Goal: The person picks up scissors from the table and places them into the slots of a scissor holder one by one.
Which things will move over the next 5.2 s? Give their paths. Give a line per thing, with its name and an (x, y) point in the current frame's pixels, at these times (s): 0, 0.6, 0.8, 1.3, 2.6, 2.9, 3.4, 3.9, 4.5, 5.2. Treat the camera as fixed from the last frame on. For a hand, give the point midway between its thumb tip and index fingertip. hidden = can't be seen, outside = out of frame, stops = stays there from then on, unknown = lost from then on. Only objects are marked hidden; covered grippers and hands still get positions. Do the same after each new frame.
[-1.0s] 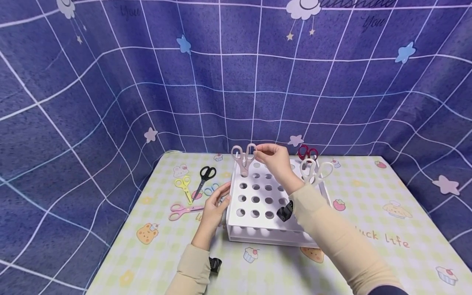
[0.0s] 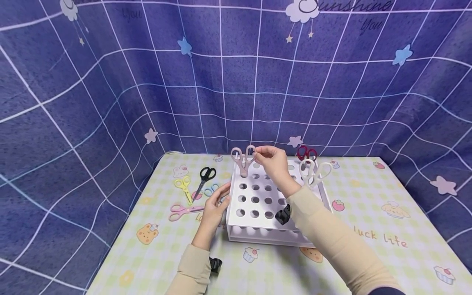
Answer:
right hand: (249, 153) (250, 153) (249, 152) (256, 151) (291, 142) (302, 141) (319, 146) (321, 155) (319, 168) (317, 180)

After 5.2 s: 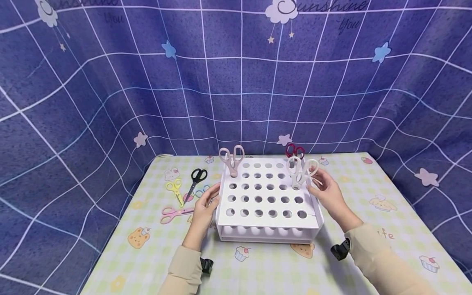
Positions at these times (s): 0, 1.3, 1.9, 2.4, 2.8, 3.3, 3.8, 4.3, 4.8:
left hand: (215, 190) (215, 189) (213, 186) (213, 186) (210, 188) (195, 195) (173, 199) (162, 208) (160, 214)

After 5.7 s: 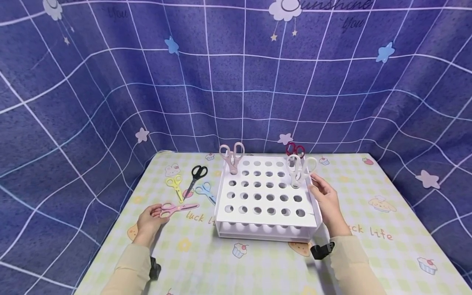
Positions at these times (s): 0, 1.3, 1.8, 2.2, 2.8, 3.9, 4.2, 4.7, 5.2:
small bright pink scissors: (175, 209) (171, 207) (171, 206) (171, 205) (171, 199) (178, 182) (181, 175) (188, 169) (198, 162)
left hand: (160, 213) (159, 211) (156, 209) (153, 206) (154, 197) (162, 177) (165, 169) (173, 160) (180, 152)

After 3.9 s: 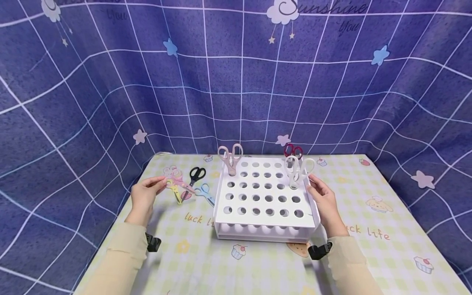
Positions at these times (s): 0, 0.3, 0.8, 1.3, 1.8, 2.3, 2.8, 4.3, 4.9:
small bright pink scissors: (179, 183) (182, 176) (188, 170) (196, 164) (206, 159) (223, 159) (234, 156) (256, 158) (264, 159)
left hand: (160, 178) (163, 171) (171, 162) (179, 154) (188, 149) (205, 147) (218, 144) (244, 146) (253, 148)

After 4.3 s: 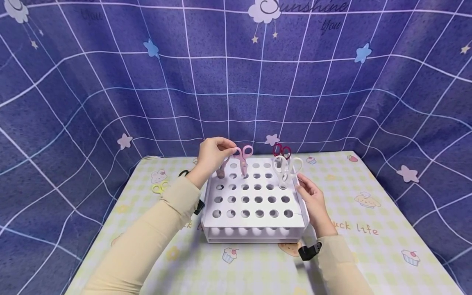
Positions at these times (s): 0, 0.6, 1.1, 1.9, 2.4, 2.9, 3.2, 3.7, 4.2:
small bright pink scissors: (243, 159) (252, 161) (257, 160) (259, 165) (258, 167) stops
left hand: (230, 148) (240, 149) (247, 149) (250, 156) (250, 161) (249, 163) (248, 163) (248, 166) (247, 167)

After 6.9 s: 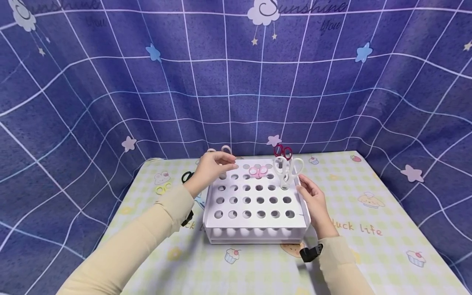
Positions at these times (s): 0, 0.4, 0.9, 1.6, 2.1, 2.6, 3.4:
left hand: (232, 163) (218, 163) (201, 163) (188, 166) (183, 166) (172, 165) (160, 170)

